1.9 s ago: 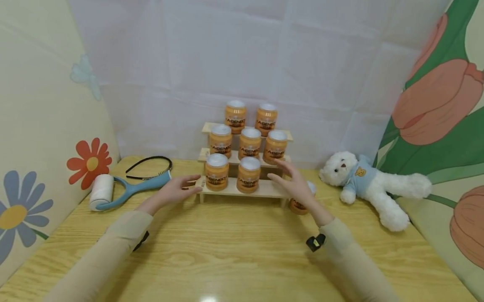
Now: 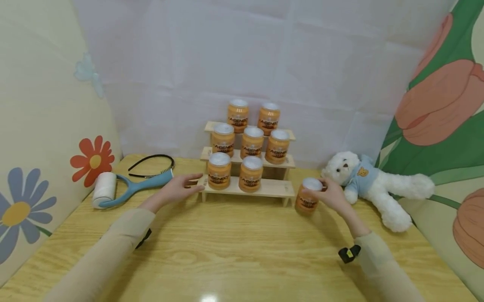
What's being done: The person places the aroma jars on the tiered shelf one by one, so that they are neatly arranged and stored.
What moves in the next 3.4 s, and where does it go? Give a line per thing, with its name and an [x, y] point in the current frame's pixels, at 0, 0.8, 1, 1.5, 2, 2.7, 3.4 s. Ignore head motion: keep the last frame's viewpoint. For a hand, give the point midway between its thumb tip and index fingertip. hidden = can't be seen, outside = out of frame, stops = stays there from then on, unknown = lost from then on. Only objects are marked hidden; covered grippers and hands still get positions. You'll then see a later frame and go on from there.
orange aroma jar with white lid: [309, 196] [298, 182] [290, 181] [279, 180] [279, 178] [279, 177] hidden
right hand: [292, 184] [280, 170] [271, 170] [264, 166] stops

